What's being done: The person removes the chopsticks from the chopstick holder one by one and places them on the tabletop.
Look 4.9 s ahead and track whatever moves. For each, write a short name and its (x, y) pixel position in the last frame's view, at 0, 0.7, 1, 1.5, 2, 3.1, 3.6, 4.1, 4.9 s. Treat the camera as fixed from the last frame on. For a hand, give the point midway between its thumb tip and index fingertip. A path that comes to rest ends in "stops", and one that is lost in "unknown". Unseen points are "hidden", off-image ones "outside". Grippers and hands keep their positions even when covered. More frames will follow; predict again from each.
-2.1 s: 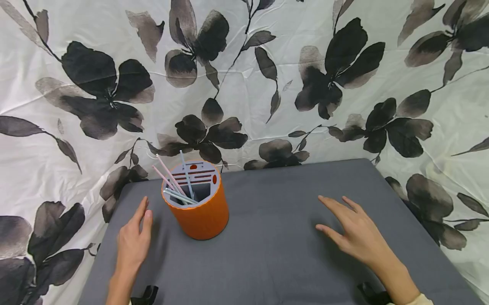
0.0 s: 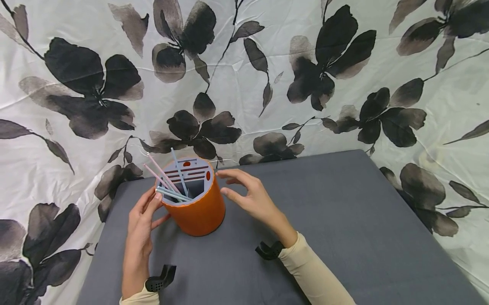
light blue chopstick: (180, 174) (180, 174) (180, 174) (180, 174) (168, 172) (174, 170) (195, 153) (217, 142) (238, 166)
right hand: (225, 184) (202, 184) (198, 187) (186, 190) (180, 183) (179, 175) (197, 153) (222, 133) (242, 153)

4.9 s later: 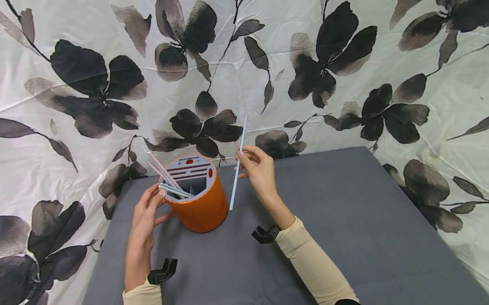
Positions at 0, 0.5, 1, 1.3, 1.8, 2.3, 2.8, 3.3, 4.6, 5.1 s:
light blue chopstick: (238, 164) (243, 185) (245, 199) (242, 205) (245, 209) (246, 214) (247, 213) (249, 217) stops
left hand: (168, 186) (167, 186) (168, 186) (168, 186) (168, 187) (168, 187) (169, 186) (170, 183) (172, 198) (171, 196)
right hand: (243, 151) (245, 175) (248, 188) (246, 196) (248, 199) (250, 203) (250, 201) (242, 189) (213, 196) (193, 204)

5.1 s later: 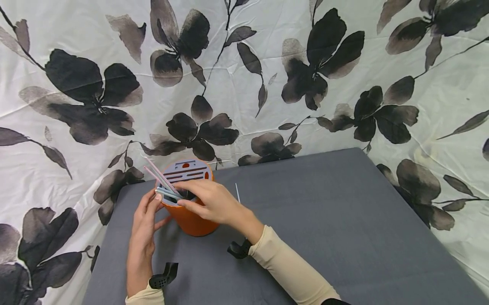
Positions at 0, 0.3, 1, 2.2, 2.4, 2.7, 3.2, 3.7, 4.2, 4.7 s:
light blue chopstick: (172, 194) (171, 193) (173, 193) (197, 179) (208, 174) (226, 169) (240, 175) (247, 189) (252, 206) (255, 223)
right hand: (181, 197) (178, 198) (180, 195) (201, 174) (214, 166) (242, 154) (257, 156) (262, 168) (259, 182) (255, 198)

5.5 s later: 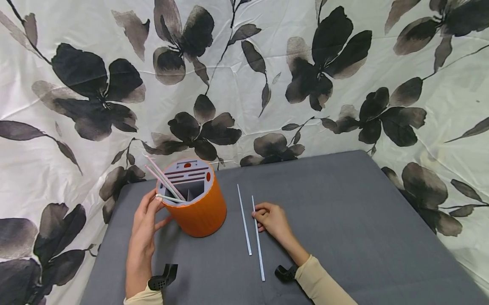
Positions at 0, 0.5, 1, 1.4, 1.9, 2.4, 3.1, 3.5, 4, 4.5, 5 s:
pale green chopstick: (171, 199) (171, 199) (171, 199) (171, 199) (171, 199) (171, 199) (171, 199) (171, 199) (173, 200) (173, 197) (185, 188)
right hand: (258, 212) (258, 214) (259, 214) (258, 211) (243, 202) (225, 195) (200, 195) (183, 199) (180, 207) (181, 201) (189, 191)

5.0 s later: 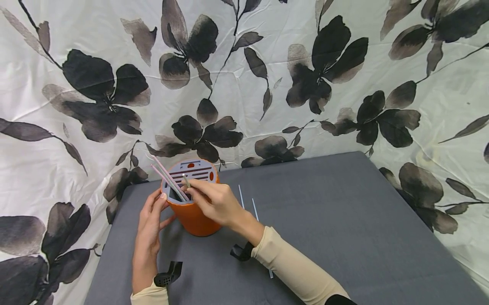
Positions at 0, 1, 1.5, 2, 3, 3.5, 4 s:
pale green chopstick: (188, 187) (216, 179) (236, 188) (251, 202) (266, 220) (270, 229) (271, 234)
right hand: (192, 189) (221, 173) (245, 172) (257, 180) (266, 195) (269, 205) (268, 210)

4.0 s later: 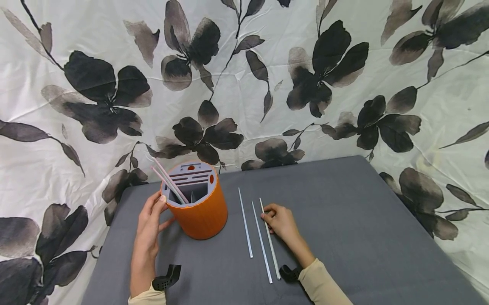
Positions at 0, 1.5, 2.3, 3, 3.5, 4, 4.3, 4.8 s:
right hand: (267, 214) (264, 206) (228, 181) (196, 177) (180, 184) (174, 188) stops

